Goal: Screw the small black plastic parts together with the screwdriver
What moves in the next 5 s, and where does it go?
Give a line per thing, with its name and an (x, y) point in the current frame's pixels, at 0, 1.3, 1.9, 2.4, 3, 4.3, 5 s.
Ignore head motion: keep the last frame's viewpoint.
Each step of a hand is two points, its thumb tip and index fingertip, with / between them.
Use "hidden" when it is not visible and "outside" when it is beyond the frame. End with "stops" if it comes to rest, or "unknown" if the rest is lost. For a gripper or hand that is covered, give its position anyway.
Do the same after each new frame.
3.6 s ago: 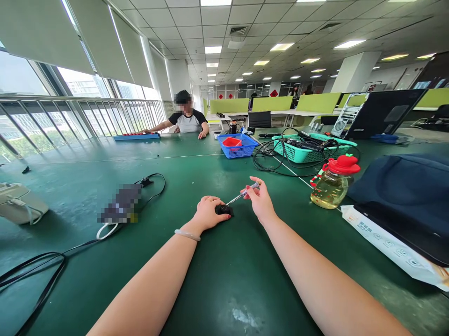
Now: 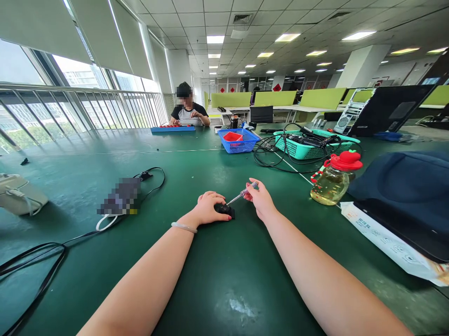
silver screwdriver: (242, 194) (235, 192) (244, 189) (243, 188) (240, 191) (247, 186) (247, 205)
black plastic mount body: (224, 210) (223, 204) (223, 205) (224, 205) (224, 204) (224, 198) (225, 204)
left hand: (230, 220)/(226, 210) (227, 212)/(225, 201) (228, 212)/(225, 201) (228, 212)/(225, 201) (228, 212)/(225, 201) (227, 200)/(227, 189) (217, 197)/(220, 196)
right hand: (245, 182)/(247, 179) (232, 192)/(227, 179) (245, 184)/(245, 171) (245, 184)/(244, 173) (243, 188)/(241, 174) (252, 180)/(254, 171) (242, 187)/(241, 184)

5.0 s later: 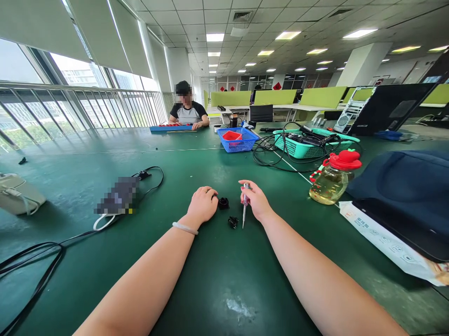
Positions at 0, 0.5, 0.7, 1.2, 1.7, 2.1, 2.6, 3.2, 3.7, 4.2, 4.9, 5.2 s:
black plastic mount body: (223, 203) (223, 211) (223, 210) (216, 226) (110, 245) (104, 243) (106, 243) (107, 241) (105, 243) (109, 245) stops
small black plastic clip: (233, 222) (225, 218) hidden hidden hidden (86, 251) hidden hidden hidden (95, 239) hidden hidden
left hand: (216, 196)/(219, 195) (225, 197)/(231, 202) (233, 210)/(233, 206) (222, 232)/(223, 227) (125, 245)/(127, 230) (89, 255)/(93, 242) (99, 233)/(103, 231) (102, 229)/(95, 243) (107, 231)/(95, 245) (87, 237)/(96, 231) (85, 248)/(84, 257) (99, 244)/(99, 233)
right hand: (240, 187)/(239, 183) (240, 184)/(243, 182) (245, 181)/(247, 180) (247, 182)/(248, 180) (248, 182)/(249, 180) (247, 182)/(248, 180) (246, 182)/(248, 180) (245, 183)/(246, 180) stops

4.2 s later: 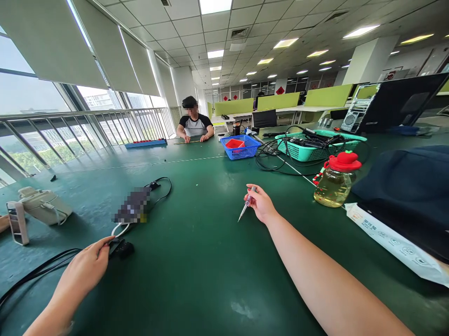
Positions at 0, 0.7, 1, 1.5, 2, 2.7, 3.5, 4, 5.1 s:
black plastic mount body: (126, 249) (126, 249) (126, 251) (127, 247) (128, 250) (231, 208) stops
left hand: (108, 242)/(115, 238) (106, 253)/(105, 261) (118, 249)/(117, 239) (119, 255)/(128, 236) (127, 252)/(130, 242) (230, 211)/(232, 207) (231, 215)/(228, 201) (231, 216)/(228, 207) (231, 214)/(229, 207)
right hand: (246, 189)/(247, 186) (246, 190)/(246, 187) (245, 190)/(246, 187) (245, 190)/(246, 187) (245, 190)/(246, 187) (247, 188)/(246, 187) (249, 189)/(256, 192) (255, 183)/(252, 194) (249, 187)/(252, 192)

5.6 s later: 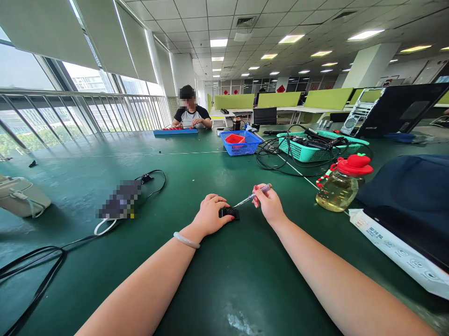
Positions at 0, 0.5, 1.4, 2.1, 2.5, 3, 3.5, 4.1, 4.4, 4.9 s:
black plastic mount body: (229, 214) (231, 218) (233, 220) (234, 224) stops
left hand: (232, 217)/(231, 209) (236, 227)/(232, 217) (238, 230)/(236, 218) (240, 236)/(240, 223) stops
right hand: (253, 185)/(255, 193) (253, 184)/(256, 194) (258, 182)/(253, 193) (250, 186)/(251, 181) (250, 188)/(251, 182) (248, 192)/(249, 183) (250, 190)/(250, 183) (255, 190)/(256, 181) (256, 189)/(257, 178) (258, 185)/(256, 172)

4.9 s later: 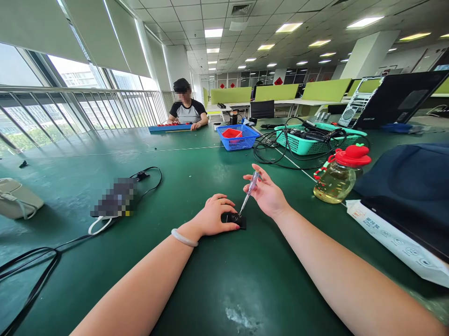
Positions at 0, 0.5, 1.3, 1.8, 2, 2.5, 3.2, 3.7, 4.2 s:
black plastic mount body: (234, 219) (233, 220) (233, 220) (234, 220) (234, 219) (235, 220) (233, 217) (225, 205) (221, 202)
left hand: (238, 230)/(238, 217) (239, 230)/(238, 217) (239, 230)/(237, 217) (238, 230)/(238, 218) (238, 230)/(238, 218) (239, 230)/(238, 218) (238, 226)/(236, 215) (227, 209)/(225, 202) (225, 205)/(222, 201)
right hand: (255, 179)/(253, 166) (252, 180)/(252, 170) (251, 180)/(251, 170) (248, 182)/(250, 173) (245, 184)/(246, 175) (249, 185)/(249, 177) (251, 182)/(252, 177) (249, 181)/(254, 178) (249, 181)/(254, 183)

